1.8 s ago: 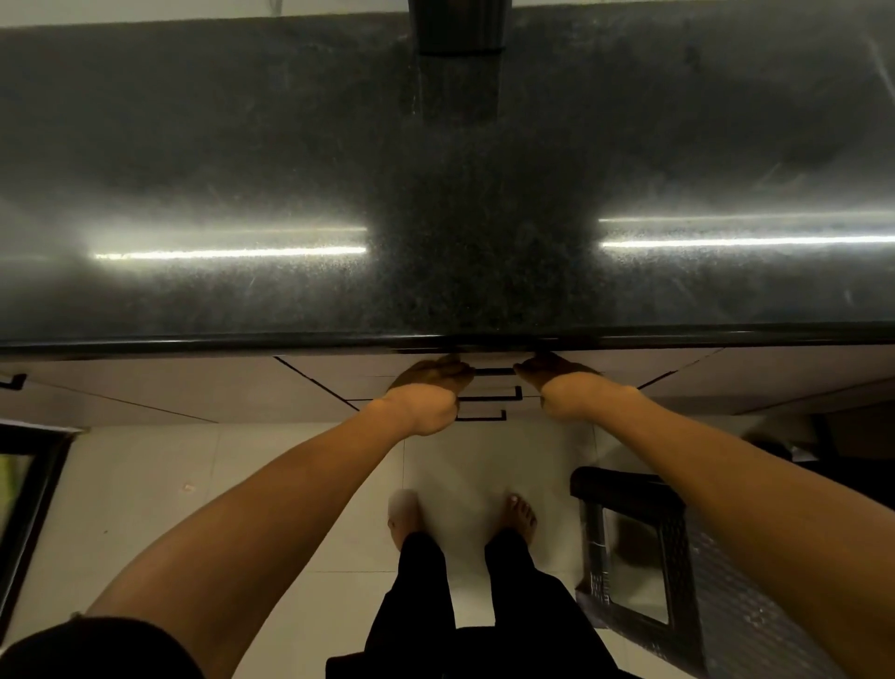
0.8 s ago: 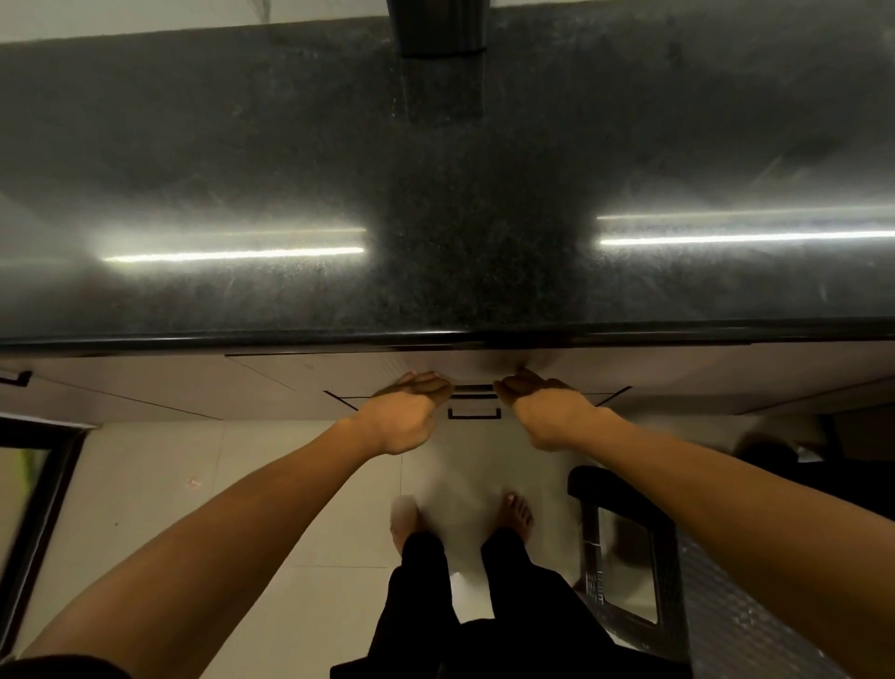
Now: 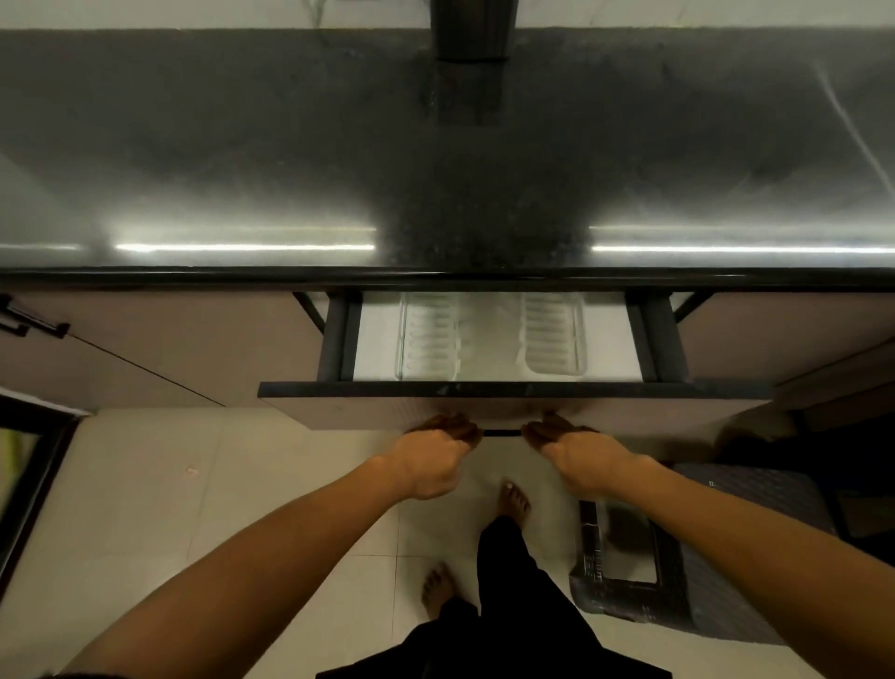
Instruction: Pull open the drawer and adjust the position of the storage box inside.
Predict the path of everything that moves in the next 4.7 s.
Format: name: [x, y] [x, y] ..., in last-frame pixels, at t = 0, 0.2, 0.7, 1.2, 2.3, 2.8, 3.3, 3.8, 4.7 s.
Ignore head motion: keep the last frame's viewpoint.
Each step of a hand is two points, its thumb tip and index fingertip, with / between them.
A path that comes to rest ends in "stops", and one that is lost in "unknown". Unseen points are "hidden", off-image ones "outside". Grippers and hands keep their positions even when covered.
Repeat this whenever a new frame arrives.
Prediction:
kitchen drawer with black handle: [496, 367] [498, 381] [498, 407] [499, 411] [494, 402] stops
clear plastic storage box with green-tinted rim: [429, 336] [429, 336] [429, 336] [429, 336] [426, 392] [445, 396] [459, 403] stops
clear slotted plastic storage box: [552, 333] [552, 333] [552, 333] [552, 333] [555, 387] [538, 395] [527, 400] stops
left hand: [456, 459]/[477, 426] [456, 497]/[479, 461] [448, 568]/[478, 531] [473, 566]/[487, 557] [390, 391]/[397, 391] [407, 401]/[414, 385] [422, 406]/[428, 389] stops
right hand: [565, 466]/[524, 424] [568, 507]/[525, 459] [571, 588]/[525, 525] [535, 556]/[537, 554] [594, 414]/[599, 394] [581, 419]/[576, 397] [564, 424]/[561, 405] [558, 424]/[557, 402] [554, 421]/[558, 403]

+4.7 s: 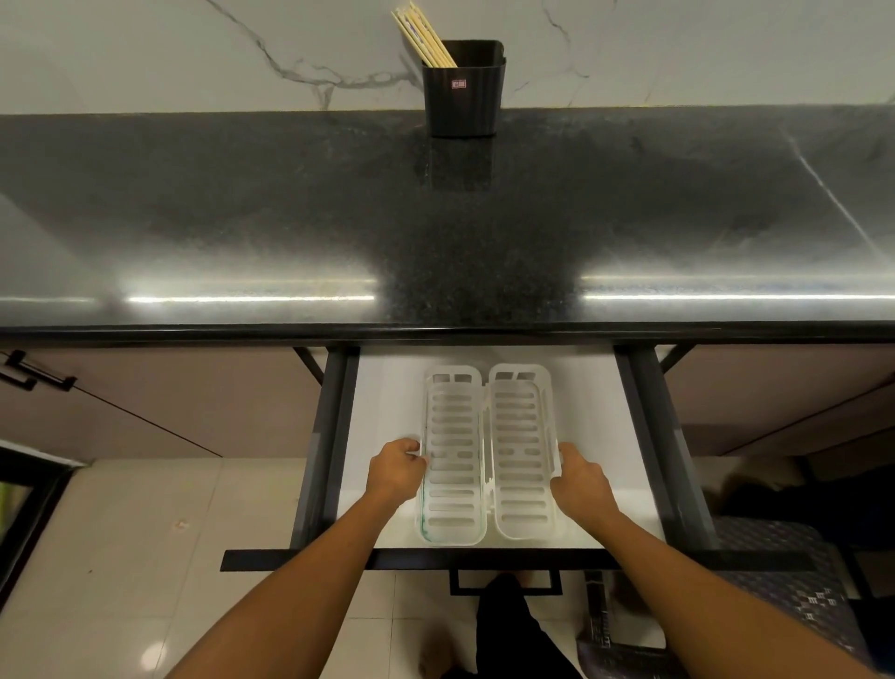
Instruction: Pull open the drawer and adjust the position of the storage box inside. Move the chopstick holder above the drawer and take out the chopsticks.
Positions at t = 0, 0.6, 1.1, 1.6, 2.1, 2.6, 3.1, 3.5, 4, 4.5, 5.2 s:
black chopstick holder: [463, 91] [463, 91] [463, 91] [463, 91] [463, 91] [463, 91] [464, 86] [463, 89] [470, 128] [485, 211] [484, 257]
left hand: [420, 459]/[420, 444] [423, 460]/[427, 451] [425, 460]/[425, 449] [420, 442]/[406, 423] [395, 262]/[401, 253] [419, 103]/[412, 88] [434, 89]/[412, 71] [440, 98]/[438, 66] [440, 152]/[446, 103] [436, 249]/[454, 197] [427, 300]/[427, 247]
right hand: [547, 472]/[550, 453] [546, 470]/[549, 450] [546, 471]/[547, 449] [560, 445]/[568, 429] [562, 239]/[563, 232] [541, 95]/[544, 79] [501, 77]/[516, 59] [490, 101]/[502, 68] [499, 151]/[502, 105] [521, 254]/[526, 189] [527, 312]/[544, 243]

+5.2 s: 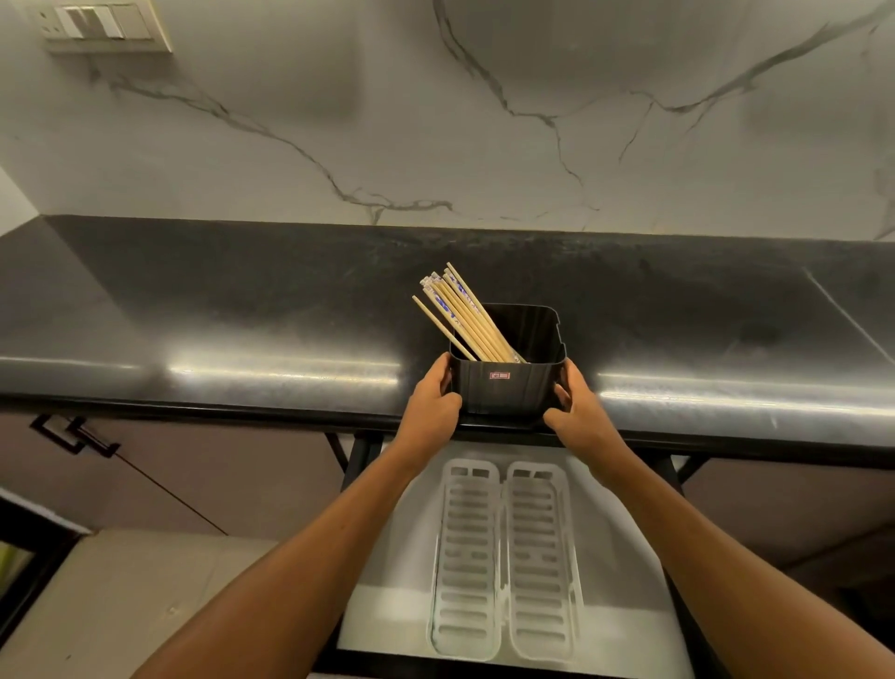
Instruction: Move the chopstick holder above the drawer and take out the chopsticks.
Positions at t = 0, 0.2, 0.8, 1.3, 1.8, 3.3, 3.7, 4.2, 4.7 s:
bunch of blue-patterned wooden chopsticks: [480, 321] [480, 321] [480, 321] [480, 321] [475, 321] [514, 309] [527, 290] [517, 221] [503, 299]
left hand: [454, 401]/[457, 354] [455, 401]/[455, 352] [454, 400]/[455, 351] [439, 341]/[432, 326] [448, 326]/[455, 328] [457, 349]/[465, 365] [446, 331]/[435, 340] [496, 282]/[508, 282] [517, 333]/[536, 348]
right hand: [545, 417]/[561, 356] [545, 420]/[563, 357] [543, 420]/[562, 357] [556, 331]/[555, 311] [469, 336]/[477, 315] [497, 307]/[497, 310] [510, 274]/[511, 282] [493, 193]/[496, 204] [481, 257]/[474, 267]

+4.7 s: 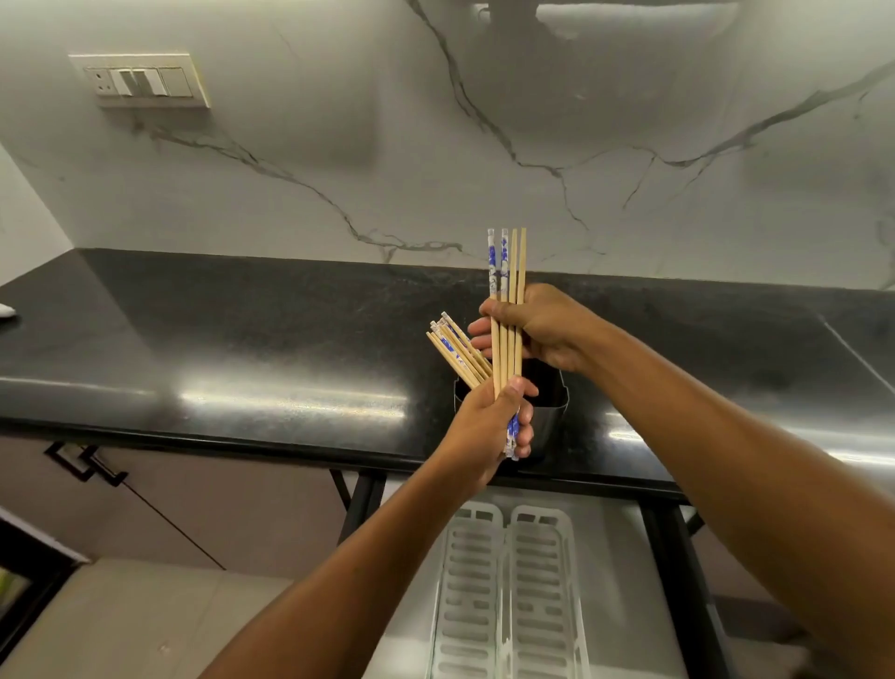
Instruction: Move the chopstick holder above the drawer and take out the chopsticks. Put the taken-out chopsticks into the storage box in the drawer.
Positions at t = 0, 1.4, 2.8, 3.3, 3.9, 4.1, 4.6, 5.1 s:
bunch of blue-patterned wooden chopsticks: [508, 343] [448, 325] [636, 327] [631, 370] [632, 398] [591, 505] [541, 606] [538, 602]
left hand: [519, 380]/[538, 395] [456, 367]/[474, 375] [616, 393]/[622, 410] [602, 414]/[613, 417] [612, 452]/[623, 450] [584, 558]/[599, 557] [544, 644]/[553, 652] [535, 631]/[543, 648]
right hand: [486, 306]/[479, 314] [524, 285]/[519, 290] [611, 324]/[608, 332] [611, 373]/[609, 381] [610, 406]/[612, 413] [573, 505]/[574, 512] [533, 594]/[536, 598] [540, 606]/[543, 608]

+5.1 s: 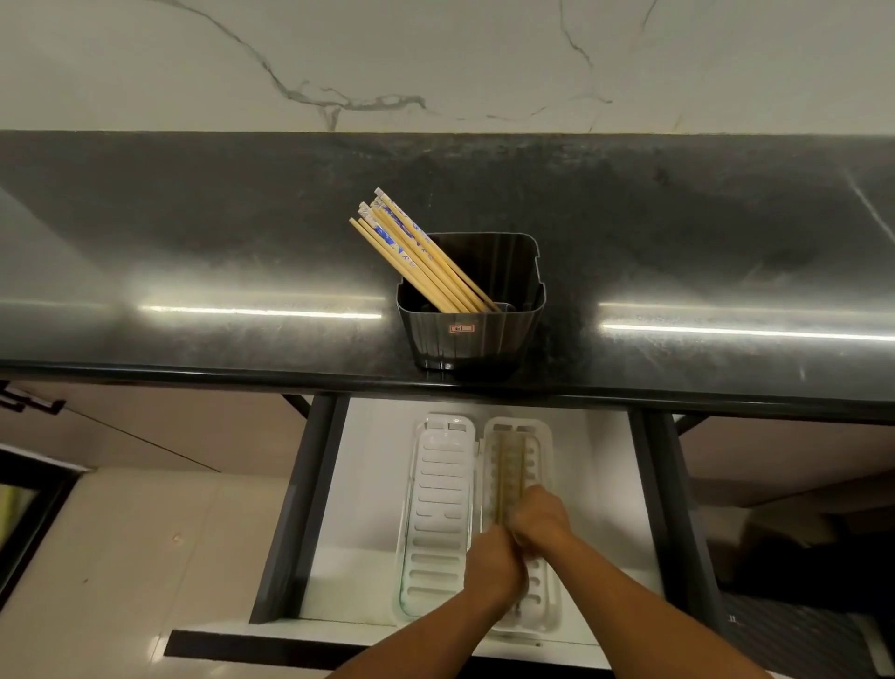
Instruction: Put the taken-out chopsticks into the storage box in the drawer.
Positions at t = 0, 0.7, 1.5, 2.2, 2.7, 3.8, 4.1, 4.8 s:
bunch of blue-patterned wooden chopsticks: [510, 518] [498, 539] stops
bunch of blue-patterned wooden chopsticks: [439, 258] [439, 258] [439, 265] [481, 219] [474, 142] [443, 188] [426, 191] [425, 187]
left hand: [507, 543]/[515, 557] [374, 331]/[389, 341] [385, 227]/[396, 233] [372, 213]/[348, 212] [485, 219]/[487, 220] [459, 246]/[485, 251] [447, 237]/[477, 247] [448, 249]/[463, 243]
right hand: [514, 518]/[516, 520] [479, 306]/[485, 329] [414, 256]/[414, 242] [455, 180]/[463, 191] [444, 54]/[467, 72] [501, 108]/[470, 50] [544, 113]/[532, 102] [443, 225]/[442, 233]

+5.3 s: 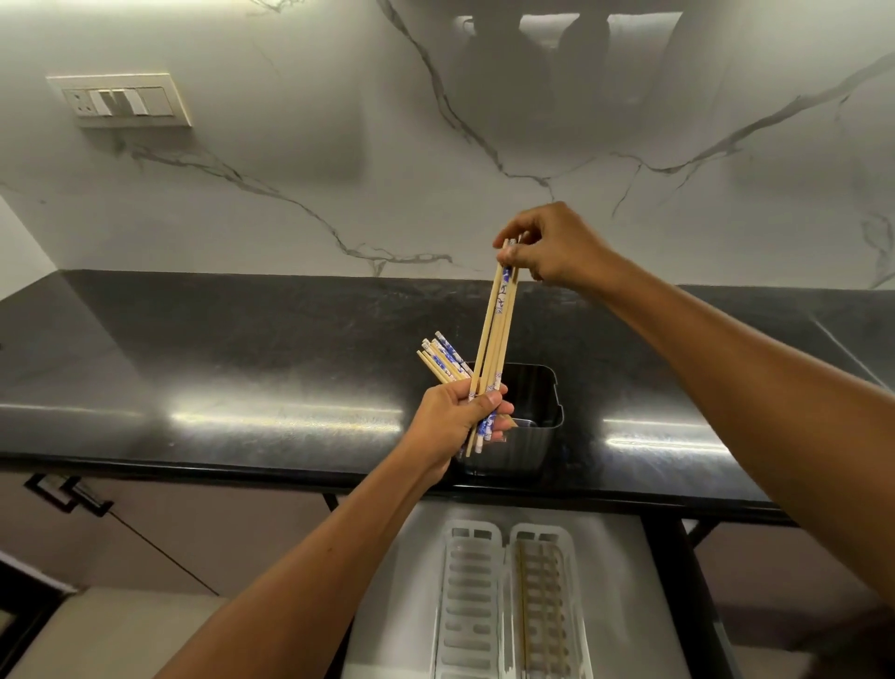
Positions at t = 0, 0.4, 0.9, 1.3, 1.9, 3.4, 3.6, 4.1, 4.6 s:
bunch of blue-patterned wooden chopsticks: [494, 346] [490, 347] [479, 347] [448, 308] [568, 333] [604, 493] [561, 595] [550, 630] [549, 630]
left hand: [495, 392]/[504, 388] [491, 397]/[501, 394] [481, 396]/[494, 395] [476, 333]/[492, 330] [546, 379]/[558, 378] [602, 572]/[601, 583] [558, 655]/[561, 677] [539, 672]/outside [554, 673]/[544, 652]
right hand: [498, 251]/[495, 240] [500, 260]/[497, 249] [560, 164]/[567, 166] [529, 343]/[534, 342] [553, 306]/[563, 295] [583, 501]/[570, 500] [543, 580]/[534, 578] [536, 625]/[524, 625] [542, 632]/[533, 634]

